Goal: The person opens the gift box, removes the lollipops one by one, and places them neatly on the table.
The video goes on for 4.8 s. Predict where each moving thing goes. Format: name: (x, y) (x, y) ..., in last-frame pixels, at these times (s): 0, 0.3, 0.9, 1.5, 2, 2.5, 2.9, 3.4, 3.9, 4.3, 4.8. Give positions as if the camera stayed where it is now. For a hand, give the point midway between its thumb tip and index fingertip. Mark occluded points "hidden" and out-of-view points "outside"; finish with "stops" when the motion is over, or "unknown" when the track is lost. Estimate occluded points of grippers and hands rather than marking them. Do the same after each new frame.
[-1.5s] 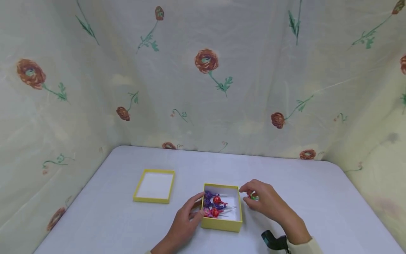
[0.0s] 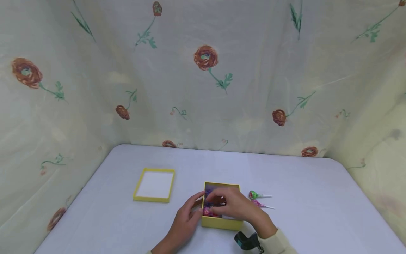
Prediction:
pink lollipop: (207, 211) (207, 211) (207, 211) (207, 211) (208, 208) (209, 205) (210, 203) (214, 200) (221, 198) (229, 196) (246, 198)
right hand: (213, 201) (211, 203) (210, 205) (211, 204) (212, 202) (213, 198) (214, 196) (216, 194) (223, 191) (230, 190) (245, 193)

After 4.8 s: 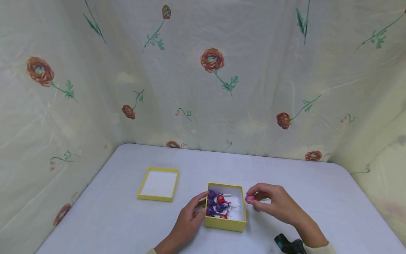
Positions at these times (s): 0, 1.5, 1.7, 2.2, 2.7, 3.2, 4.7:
pink lollipop: (249, 199) (259, 211) (259, 213) (259, 216) stops
right hand: (249, 194) (257, 206) (257, 207) (257, 209) (259, 208) (259, 208) (253, 197)

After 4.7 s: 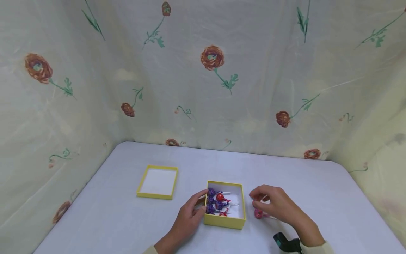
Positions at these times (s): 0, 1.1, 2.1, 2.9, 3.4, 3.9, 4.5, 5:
right hand: (252, 195) (228, 184) (223, 192) stops

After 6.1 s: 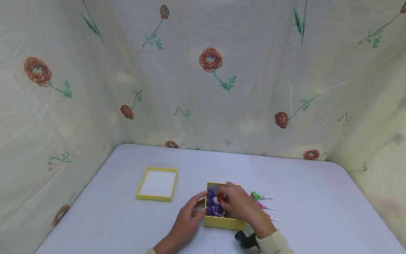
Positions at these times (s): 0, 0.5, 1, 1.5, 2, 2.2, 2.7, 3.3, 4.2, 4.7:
red lollipop: (221, 198) (220, 195) (224, 190) (236, 189) (252, 197) (256, 204) (258, 215) (259, 221) stops
right hand: (221, 194) (220, 191) (224, 187) (236, 185) (251, 193) (254, 198) (258, 210) (257, 216) stops

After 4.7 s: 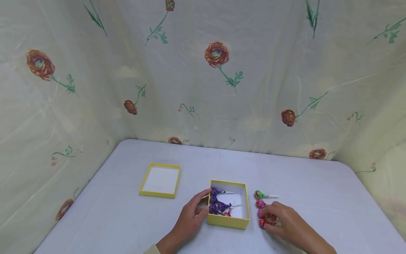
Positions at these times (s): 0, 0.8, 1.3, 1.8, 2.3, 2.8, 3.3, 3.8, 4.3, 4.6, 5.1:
purple lollipop: (221, 207) (221, 207) (221, 207) (221, 207) (221, 207) (221, 207) (220, 206) (221, 206) (222, 203) (222, 201) (226, 193)
right hand: (261, 216) (252, 201) (238, 191) (226, 190) (224, 194) (224, 199) (223, 200) (224, 201) (224, 198) (224, 196) (228, 189)

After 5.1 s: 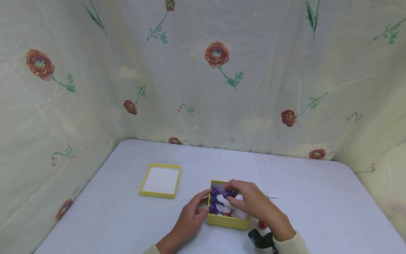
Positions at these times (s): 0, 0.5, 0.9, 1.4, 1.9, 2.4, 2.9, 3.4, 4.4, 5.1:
purple lollipop: (226, 193) (240, 185) (249, 182) (254, 182) (258, 183) (257, 185) stops
right hand: (228, 189) (240, 182) (249, 178) (253, 177) (257, 178) (258, 181) (258, 182) (258, 182) (259, 176) (247, 181)

